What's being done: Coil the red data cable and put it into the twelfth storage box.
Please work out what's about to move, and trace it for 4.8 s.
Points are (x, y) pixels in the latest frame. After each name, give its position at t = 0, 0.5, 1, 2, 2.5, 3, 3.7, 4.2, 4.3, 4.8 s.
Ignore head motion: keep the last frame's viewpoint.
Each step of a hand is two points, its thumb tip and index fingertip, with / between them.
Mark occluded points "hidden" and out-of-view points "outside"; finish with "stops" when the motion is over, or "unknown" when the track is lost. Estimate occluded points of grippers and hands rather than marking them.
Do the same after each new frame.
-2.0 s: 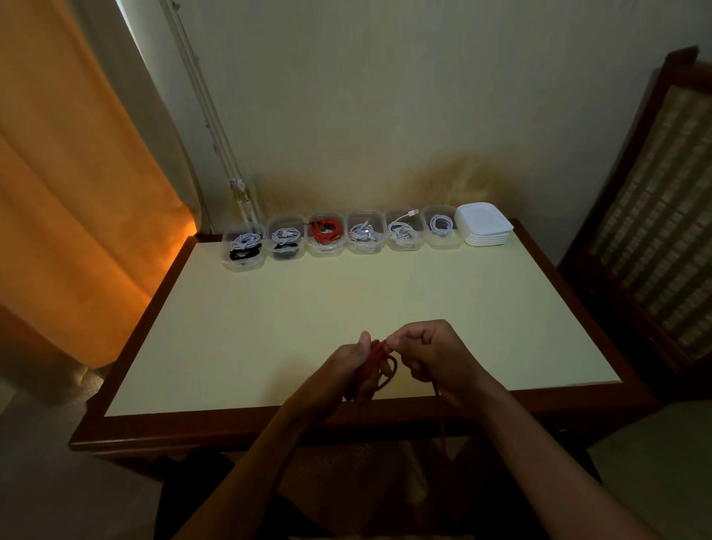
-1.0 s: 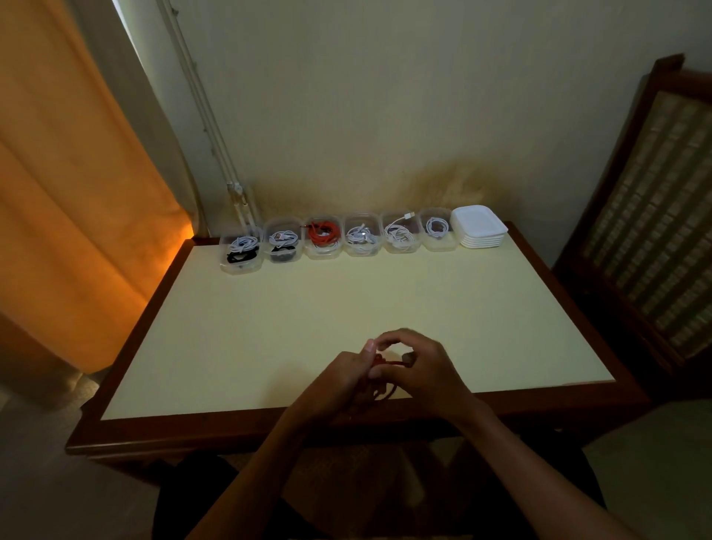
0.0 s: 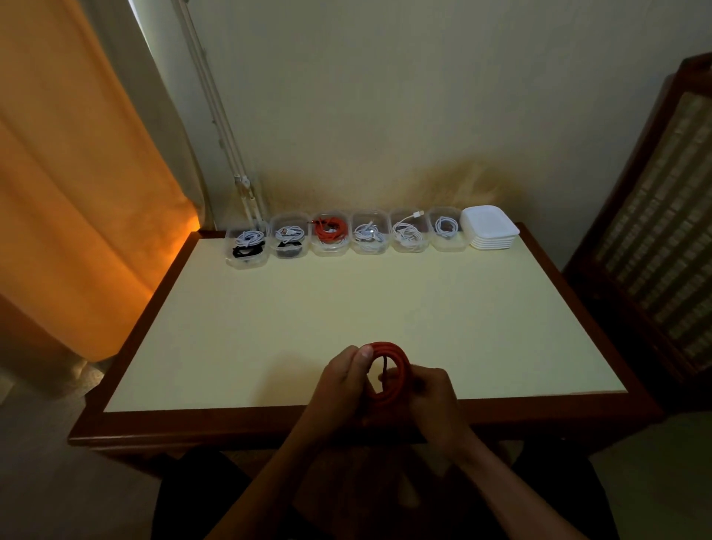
red data cable: (390, 370) (391, 367) (370, 375) (371, 375) (371, 385) (358, 375) (360, 373) (372, 368) (377, 369) (400, 399)
left hand: (367, 346)/(373, 373) (377, 359)/(379, 382) (359, 360)/(351, 372) (359, 359)/(366, 348) (360, 374)/(365, 362) (346, 366)/(347, 352) (349, 359)/(351, 349) (355, 357)/(356, 350) (361, 355)/(362, 344) (396, 380)/(393, 367)
right hand: (389, 385)/(381, 382) (390, 399)/(376, 365) (389, 377)/(383, 389) (381, 377)/(367, 378) (379, 386)/(375, 374) (380, 379)/(378, 402) (386, 378)/(382, 399) (386, 375)/(378, 384) (391, 384)/(380, 380) (400, 395)/(384, 389)

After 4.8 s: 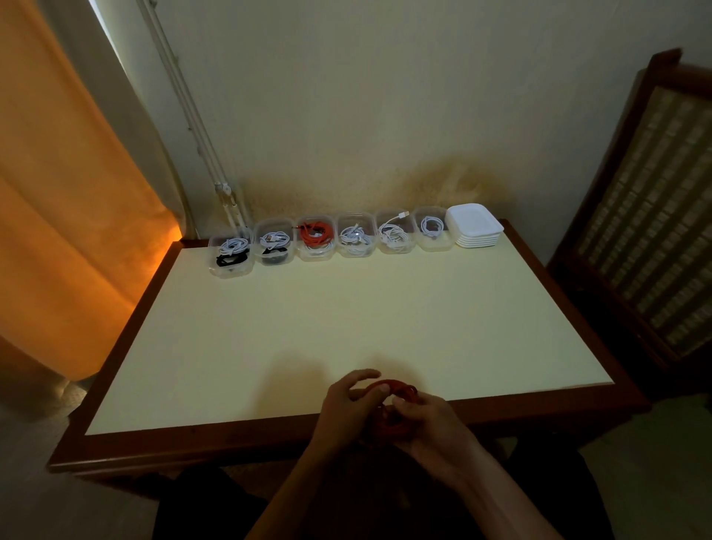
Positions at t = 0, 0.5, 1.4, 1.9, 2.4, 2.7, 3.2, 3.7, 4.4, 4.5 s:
red data cable: (390, 405) (389, 407) (409, 396) (412, 394) (418, 376) (380, 377) (380, 410) (373, 424) (403, 413) (404, 402)
left hand: (386, 386)/(383, 373) (385, 390)/(362, 407) (362, 400)/(366, 401) (357, 395)/(376, 410) (355, 398)/(369, 388) (364, 394)/(378, 404) (370, 416)/(383, 408) (367, 417)/(378, 408) (384, 391)/(378, 385) (381, 381)/(376, 385)
right hand: (390, 402)/(374, 395) (398, 387)/(372, 394) (437, 380)/(425, 383) (438, 375)/(424, 377) (451, 354)/(437, 365) (406, 343)/(404, 363) (397, 375)/(373, 388) (395, 410)/(372, 388) (428, 380)/(414, 381) (433, 368)/(419, 370)

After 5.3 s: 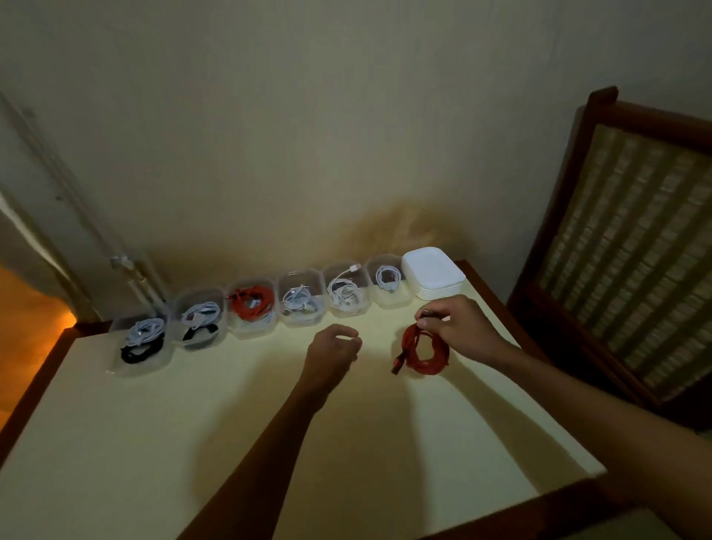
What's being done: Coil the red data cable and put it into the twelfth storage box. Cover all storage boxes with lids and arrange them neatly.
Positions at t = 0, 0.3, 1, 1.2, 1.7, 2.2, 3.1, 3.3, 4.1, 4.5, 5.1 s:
red data cable: (424, 350) (397, 266) (396, 275) (396, 275) (396, 275) (396, 275) hidden hidden hidden hidden hidden
clear plastic storage box: (388, 282) (388, 282) (388, 282) (388, 282) (388, 282) (388, 282) (388, 282) (396, 296) (409, 442) (407, 437) (407, 445)
clear plastic storage box: (346, 291) (346, 291) (346, 291) (346, 291) (346, 291) (346, 291) (346, 291) (349, 301) (328, 452) (325, 448) (323, 442)
white plastic lid: (433, 267) (433, 267) (429, 271) (434, 263) (480, 279) (467, 282) (392, 273) (396, 282) (405, 426) (404, 422) (405, 431)
white plastic lid: hidden hidden hidden (439, 279) (449, 285) (462, 302) (352, 273) (352, 283) (325, 445) (323, 438) (322, 429)
left hand: (358, 340)/(360, 339) (358, 303)/(359, 298) (403, 279)/(404, 282) (424, 286)/(427, 280) (454, 315)/(454, 310) (458, 328)/(460, 324) (353, 304)/(351, 298) (355, 330)/(356, 318) (348, 450)/(337, 419) (354, 432)/(340, 392) (353, 435)/(341, 398)
right hand: (420, 323)/(415, 325) (411, 253)/(412, 255) (458, 286)/(445, 280) (471, 287)/(465, 281) (509, 301)/(504, 296) (498, 301)/(494, 298) (415, 316)/(413, 307) (418, 324)/(415, 314) (390, 455)/(386, 414) (384, 437)/(370, 408) (378, 441)/(368, 405)

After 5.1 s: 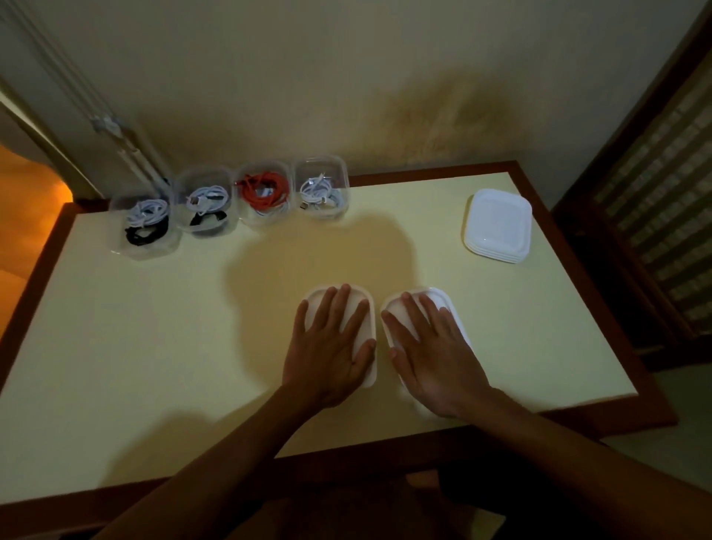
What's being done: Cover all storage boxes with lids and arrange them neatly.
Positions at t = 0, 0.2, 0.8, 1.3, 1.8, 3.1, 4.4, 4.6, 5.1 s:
clear plastic storage box: (425, 354) (428, 352) (426, 339) stops
clear plastic storage box: (320, 189) (320, 189) (320, 189) (320, 189) (320, 189) (320, 189) (364, 231) (364, 228) (362, 221)
clear plastic storage box: (264, 195) (264, 195) (264, 195) (264, 195) (264, 195) (264, 195) (304, 237) (305, 237) (282, 232)
white plastic lid: (498, 223) (498, 223) (496, 226) (540, 218) (498, 235) (351, 205) (363, 219) (362, 218) (360, 208)
white plastic lid: hidden hidden hidden (519, 212) (470, 222) (271, 202) (295, 212) (296, 212) (246, 195)
left hand: (370, 340)/(360, 302) (370, 339)/(362, 298) (431, 261)/(431, 255) (484, 254)/(491, 248) (458, 246)/(461, 242) (277, 263)/(280, 243) (330, 222)/(315, 191) (330, 227)/(316, 192) (284, 210)/(263, 191)
right hand: (396, 348)/(388, 312) (395, 345)/(397, 315) (514, 266)/(502, 254) (553, 263)/(551, 260) (522, 281)/(517, 272) (365, 238)/(362, 234) (352, 221)/(357, 209) (350, 219)/(355, 207) (338, 221)/(339, 198)

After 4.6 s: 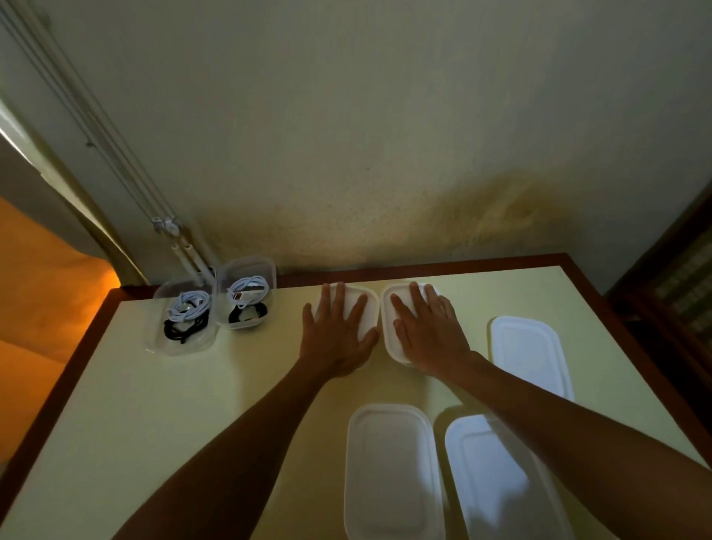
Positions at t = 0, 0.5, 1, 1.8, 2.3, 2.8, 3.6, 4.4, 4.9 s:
clear plastic storage box: (347, 334) (324, 333) (342, 346) (342, 365) (347, 345) (343, 351) stops
white plastic lid: (347, 322) (303, 309) (342, 332) (306, 325) (346, 334) (343, 340) stops
white plastic lid: (531, 356) (531, 356) (531, 356) (531, 356) (531, 356) (531, 356) (524, 335) (157, 314) (169, 309)
white plastic lid: hidden hidden hidden hidden hidden hidden (540, 348) (221, 294) (235, 283)
left hand: (378, 329)/(362, 289) (333, 317)/(310, 292) (388, 346)/(370, 317) (320, 315)/(319, 305) (385, 337)/(364, 306) (376, 337)/(354, 301) (392, 325)/(379, 285) (122, 349)/(133, 323) (149, 342)/(154, 333)
right hand: (399, 321)/(401, 304) (386, 322)/(386, 296) (398, 326)/(386, 324) (325, 344)/(317, 336) (407, 357)/(400, 323) (405, 331)/(399, 317) (536, 375)/(530, 376) (259, 318)/(252, 318) (261, 335)/(260, 332)

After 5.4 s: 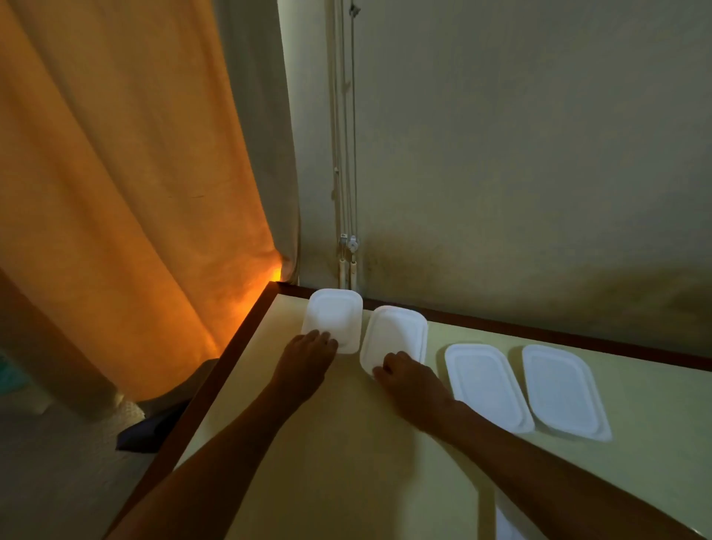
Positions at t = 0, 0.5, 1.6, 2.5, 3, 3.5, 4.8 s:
clear plastic storage box: outside outside outside outside outside outside (546, 539)
clear plastic storage box: (514, 521) (514, 521) (514, 521) (514, 521) (514, 521) (514, 521) outside
clear plastic storage box: (394, 352) (395, 492) (398, 476) (388, 504) stops
clear plastic storage box: (332, 334) (290, 517) (299, 527) (417, 533) (423, 523) (425, 510) (403, 439)
white plastic lid: outside outside outside outside outside (549, 518) (547, 514)
white plastic lid: (514, 518) (514, 518) (514, 518) (514, 518) (514, 518) hidden outside
white plastic lid: (333, 320) (288, 510) (296, 524) (429, 531) (439, 522) (440, 503) (416, 431)
white plastic lid: (394, 340) (397, 498) (398, 492) hidden hidden hidden hidden
left hand: (315, 383)/(321, 359) (320, 516)/(305, 489) (325, 489)/(309, 425) outside/(392, 473) (439, 532)/(394, 474) (447, 519)/(389, 461) (420, 444)/(374, 404)
right hand: (393, 386)/(384, 371) (385, 481)/(391, 450) (411, 453)/(415, 408) outside/(604, 503) outside (634, 498)/(628, 468) outside/(592, 507)

